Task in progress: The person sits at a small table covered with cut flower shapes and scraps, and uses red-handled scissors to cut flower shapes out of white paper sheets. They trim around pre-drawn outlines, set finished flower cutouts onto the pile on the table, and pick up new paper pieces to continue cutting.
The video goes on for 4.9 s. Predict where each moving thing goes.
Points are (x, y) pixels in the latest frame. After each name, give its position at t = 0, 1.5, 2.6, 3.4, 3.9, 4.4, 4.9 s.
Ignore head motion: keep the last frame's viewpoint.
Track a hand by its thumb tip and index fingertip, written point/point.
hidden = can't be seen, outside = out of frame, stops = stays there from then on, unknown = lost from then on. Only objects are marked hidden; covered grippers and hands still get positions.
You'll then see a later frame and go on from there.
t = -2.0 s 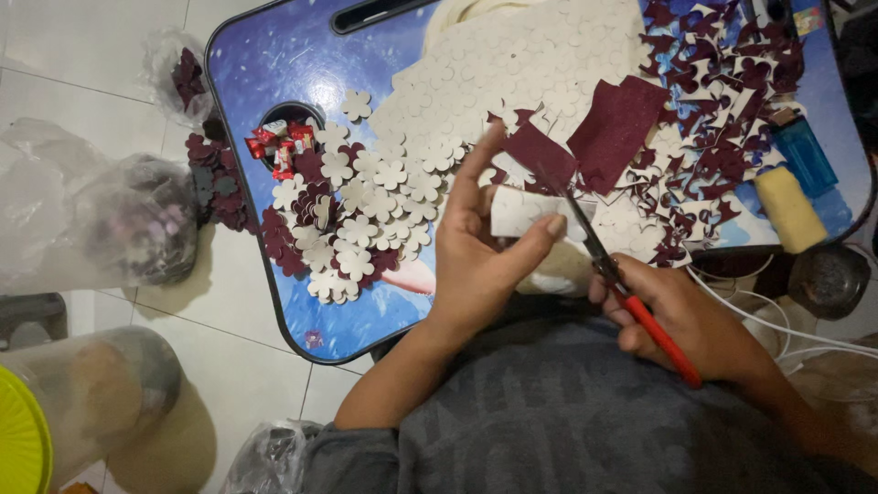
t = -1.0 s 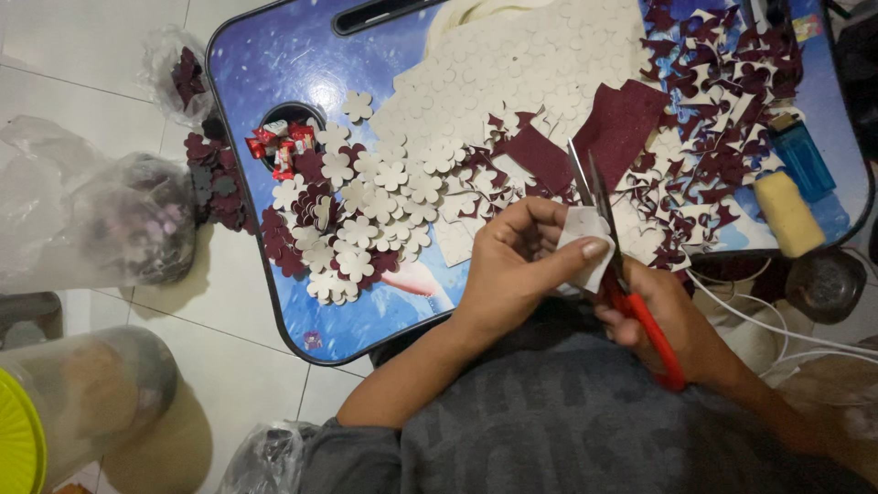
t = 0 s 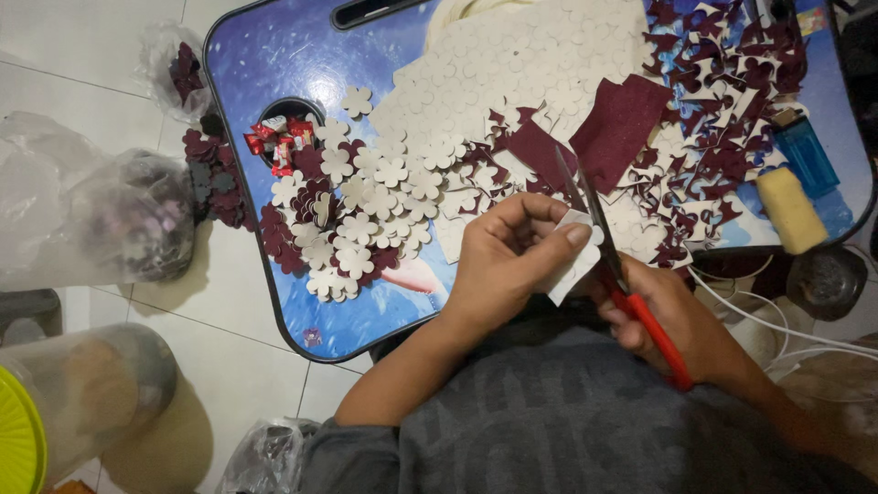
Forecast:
red-handled scissors: (619, 281) (626, 245) (627, 246) (615, 259) (622, 267) (620, 270) (615, 275)
white paper piece with flower outline: (575, 255) (540, 162) (568, 177) (547, 168) (560, 178) (560, 171) (566, 164)
left hand: (576, 235)/(573, 220) (545, 178)/(551, 146) (575, 190)/(578, 144) (561, 190)/(563, 187) (579, 215)/(555, 231) (575, 213)/(567, 165) (561, 208)/(550, 163)
right hand: (629, 331)/(590, 293) (638, 300)/(578, 246) (637, 316)/(577, 245) (617, 325)/(599, 285) (635, 328)/(586, 277) (621, 328)/(599, 287) (624, 337)/(604, 299)

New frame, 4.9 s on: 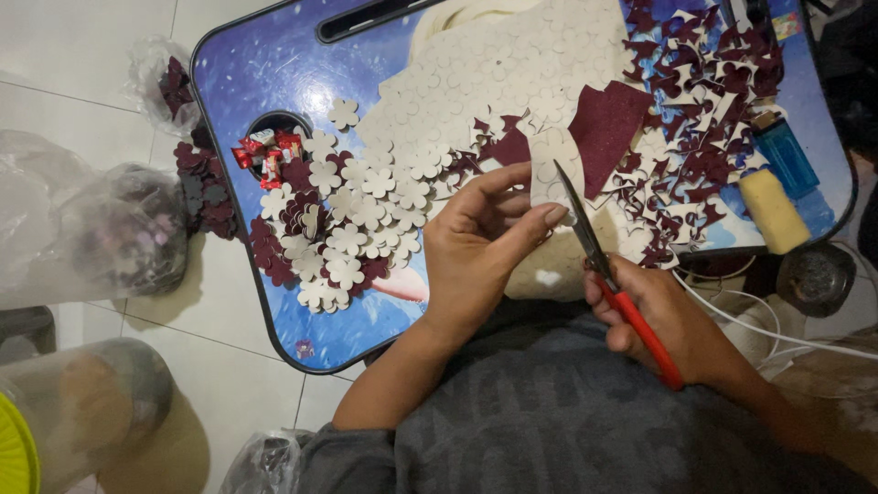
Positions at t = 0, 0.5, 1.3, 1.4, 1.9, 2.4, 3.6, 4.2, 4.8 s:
white paper piece with flower outline: (554, 170) (567, 181) (561, 183) (560, 184) (567, 179) (547, 179) (551, 207) (552, 214) (542, 199)
left hand: (550, 213)/(538, 169) (559, 223)/(551, 186) (547, 219)/(523, 188) (546, 220)/(522, 189) (563, 221)/(547, 200) (548, 214)/(543, 199) (577, 229)/(574, 207) (581, 240)/(574, 209) (556, 230)/(544, 190)
right hand: (617, 340)/(597, 302) (629, 339)/(582, 296) (618, 347)/(604, 309) (615, 346)/(606, 310) (617, 337)/(578, 291) (640, 344)/(577, 294) (628, 331)/(591, 297) (650, 345)/(594, 302) (637, 346)/(595, 308)

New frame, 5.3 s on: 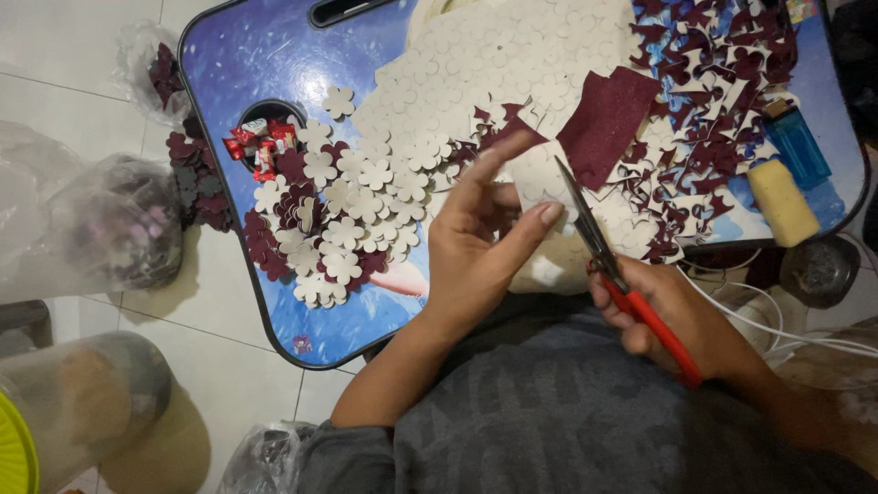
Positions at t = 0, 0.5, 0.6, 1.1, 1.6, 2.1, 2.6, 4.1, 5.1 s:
red-handled scissors: (613, 273) (620, 276) (624, 278) (626, 280) (620, 278) (625, 279) (625, 284) (627, 279) (631, 280)
white paper piece with flower outline: (543, 180) (571, 187) (575, 191) (580, 189) (585, 185) (600, 196) (598, 208) (582, 191) (591, 206)
left hand: (547, 213)/(528, 153) (575, 233)/(540, 160) (577, 235)/(546, 162) (581, 234)/(551, 162) (567, 223)/(527, 148) (569, 226)/(538, 156) (559, 233)/(525, 147) (593, 243)/(576, 207) (590, 240)/(576, 205)
right hand: (637, 334)/(603, 305) (644, 338)/(586, 283) (651, 340)/(590, 286) (655, 337)/(591, 289) (605, 341)/(600, 299) (633, 344)/(592, 287) (639, 357)/(605, 302) (651, 334)/(586, 285) (667, 341)/(581, 269)

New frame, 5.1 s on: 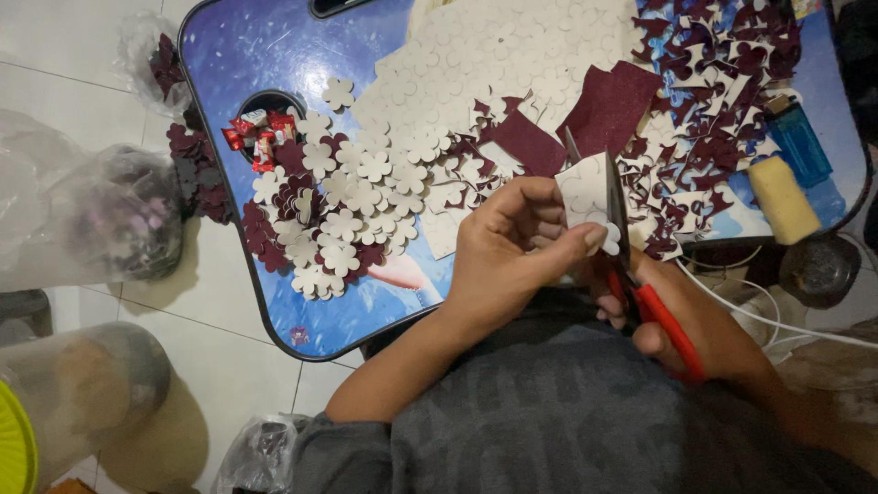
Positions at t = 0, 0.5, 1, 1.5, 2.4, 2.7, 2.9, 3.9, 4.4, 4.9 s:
white paper piece with flower outline: (590, 200) (587, 202) (586, 200) (584, 196) (582, 214) (567, 211) (563, 208) (560, 217) (574, 214) (601, 214)
left hand: (589, 235)/(575, 200) (577, 235)/(561, 191) (553, 219)/(537, 176) (557, 213)/(530, 161) (565, 234)/(537, 168) (550, 220)/(519, 156) (550, 217)/(515, 152) (546, 219)/(510, 143) (567, 229)/(536, 160) (577, 224)/(565, 202)
right hand: (662, 336)/(580, 263) (659, 335)/(595, 294) (641, 337)/(603, 299) (613, 333)/(605, 297) (636, 336)/(600, 296) (632, 335)/(604, 302) (627, 334)/(601, 299) (624, 342)/(617, 310) (636, 332)/(593, 292) (649, 321)/(597, 283)

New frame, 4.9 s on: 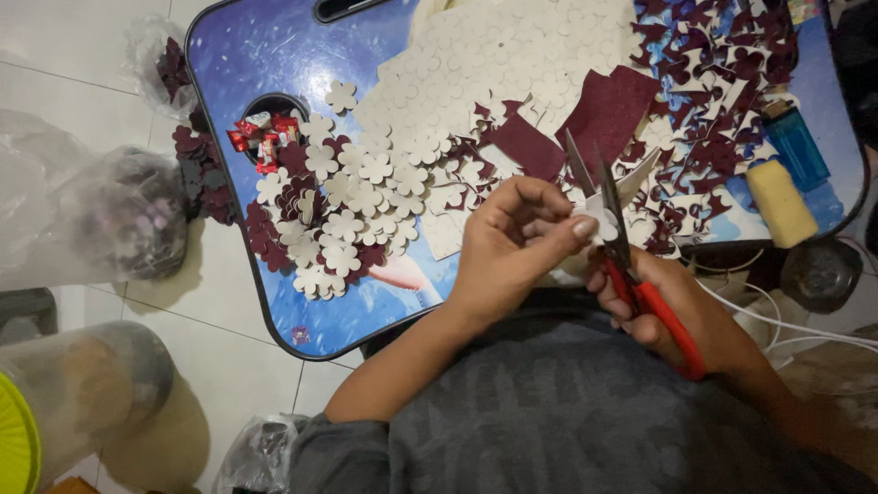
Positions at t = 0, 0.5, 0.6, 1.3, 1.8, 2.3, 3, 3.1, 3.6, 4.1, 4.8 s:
white paper piece with flower outline: (601, 217) (603, 211) (602, 212) (609, 240) (596, 241) (583, 235) (567, 231) (562, 231) (549, 215) (554, 221) (554, 228)
left hand: (577, 227)/(565, 205) (589, 231)/(580, 213) (588, 231)/(579, 212) (592, 238)/(593, 215) (580, 237)/(583, 213) (565, 228)/(546, 173) (548, 211)/(530, 155) (547, 212)/(528, 154) (532, 202)/(514, 151) (533, 207)/(522, 159) (534, 209)/(519, 156)
right hand: (649, 324)/(597, 286) (647, 329)/(597, 285) (638, 324)/(599, 287) (668, 339)/(585, 258) (663, 335)/(594, 292) (645, 329)/(601, 292) (635, 333)/(610, 305) (627, 334)/(611, 305) (629, 302)/(613, 288) (626, 335)/(593, 288) (614, 334)/(598, 297)

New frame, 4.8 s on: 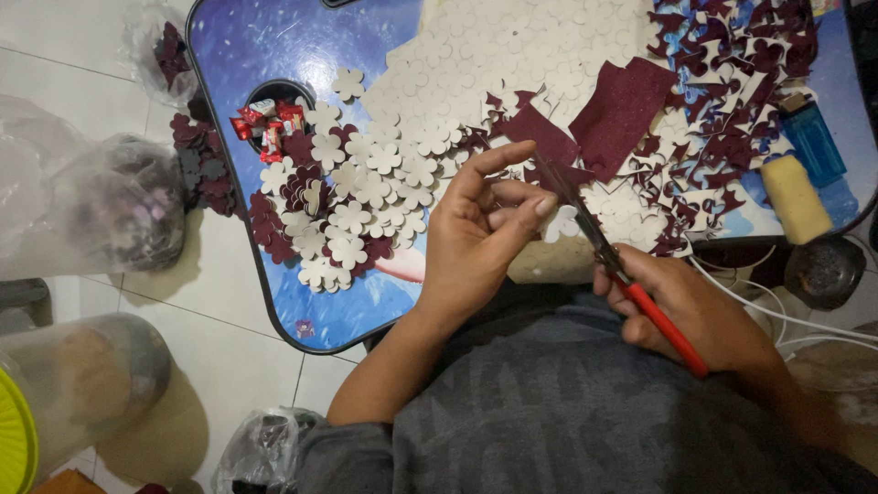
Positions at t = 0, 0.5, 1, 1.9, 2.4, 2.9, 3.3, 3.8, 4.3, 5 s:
red-handled scissors: (617, 269) (617, 269) (617, 269) (628, 249) (624, 247) (620, 246) (617, 253) (622, 247) (633, 176) (704, 209)
white paper piece with flower outline: (561, 222) (561, 223) (559, 221) (539, 204) (516, 199) (522, 207) (493, 199) hidden hidden hidden
left hand: (543, 203)/(527, 149) (542, 204)/(527, 149) (543, 202)/(525, 145) (519, 188)/(497, 132) (525, 215)/(496, 193) (545, 254)/(554, 243) (488, 223)/(484, 211) (526, 221)/(521, 180) (576, 229)/(574, 149) (580, 257)/(590, 184)
right hand: (622, 330)/(603, 293) (617, 331)/(610, 296) (616, 327)/(613, 300) (619, 297)/(618, 283) (618, 296)/(618, 279) (615, 300)/(619, 286) (598, 308)/(612, 282) (603, 312)/(593, 264) (620, 204)/(659, 171) (655, 220)/(700, 226)

